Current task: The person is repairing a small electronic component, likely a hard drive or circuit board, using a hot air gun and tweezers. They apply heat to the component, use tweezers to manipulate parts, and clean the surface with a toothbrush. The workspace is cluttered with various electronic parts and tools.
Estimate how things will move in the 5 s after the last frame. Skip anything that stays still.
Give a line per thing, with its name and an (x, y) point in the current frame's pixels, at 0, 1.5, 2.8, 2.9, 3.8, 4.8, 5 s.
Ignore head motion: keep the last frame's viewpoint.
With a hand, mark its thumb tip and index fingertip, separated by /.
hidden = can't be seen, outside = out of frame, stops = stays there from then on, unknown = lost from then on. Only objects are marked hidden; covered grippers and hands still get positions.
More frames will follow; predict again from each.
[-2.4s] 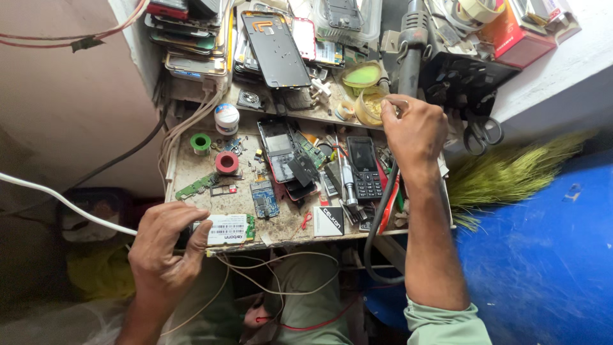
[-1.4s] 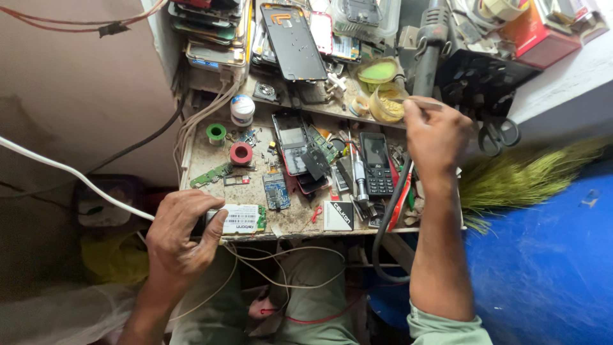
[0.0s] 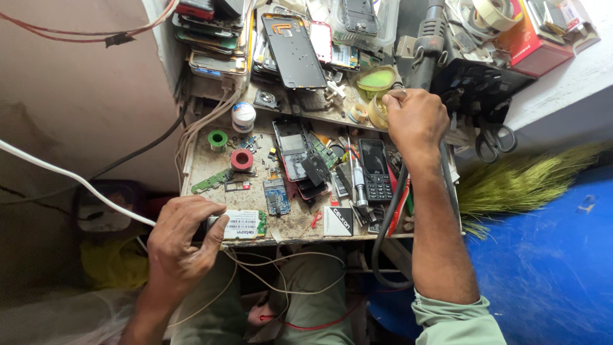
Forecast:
flat silver tweezers: hidden (427, 112) (292, 267) (292, 267) (289, 263) (315, 252) (347, 250)
left hand: (226, 218)/(219, 206) (225, 222)/(218, 210) (220, 225)/(226, 211) stops
right hand: (386, 97)/(392, 94) (424, 108)/(417, 125) (287, 266)/(284, 254) (288, 267)/(283, 255) (292, 265)/(285, 254) (313, 259)/(312, 247) (349, 253)/(341, 240)

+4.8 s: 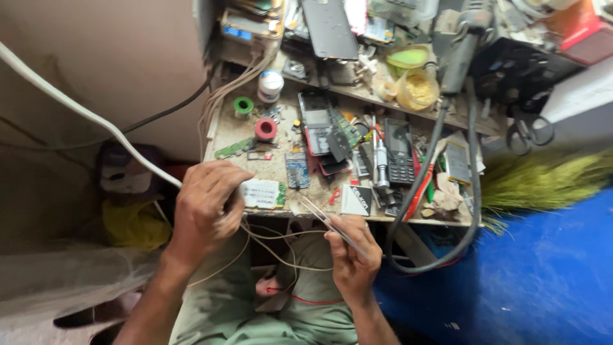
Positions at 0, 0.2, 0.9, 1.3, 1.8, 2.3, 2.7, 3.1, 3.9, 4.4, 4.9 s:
flat silver tweezers: (333, 226) (365, 227) (357, 161) (353, 176) stops
thin pointed metal tweezers: hidden hidden hidden hidden (421, 198) (439, 210) (454, 263) (317, 274) (320, 203) (322, 202) (335, 205)
left hand: (239, 191)/(247, 174) (241, 189)/(250, 171) (236, 190)/(246, 174) (236, 189)/(246, 171) (238, 188)/(248, 171) (236, 187)/(245, 172) (273, 232)/(280, 220) (302, 284)/(304, 272) (244, 195)/(245, 178) stops
right hand: (330, 233)/(331, 221) (368, 229)/(360, 217) (346, 176)/(356, 176) (429, 200)/(431, 196) (410, 198)/(415, 193) (451, 220)/(453, 216) (460, 263)/(464, 267) (321, 289)/(320, 272) (303, 210)/(301, 196) (301, 208)/(300, 195) (312, 210)/(310, 199)

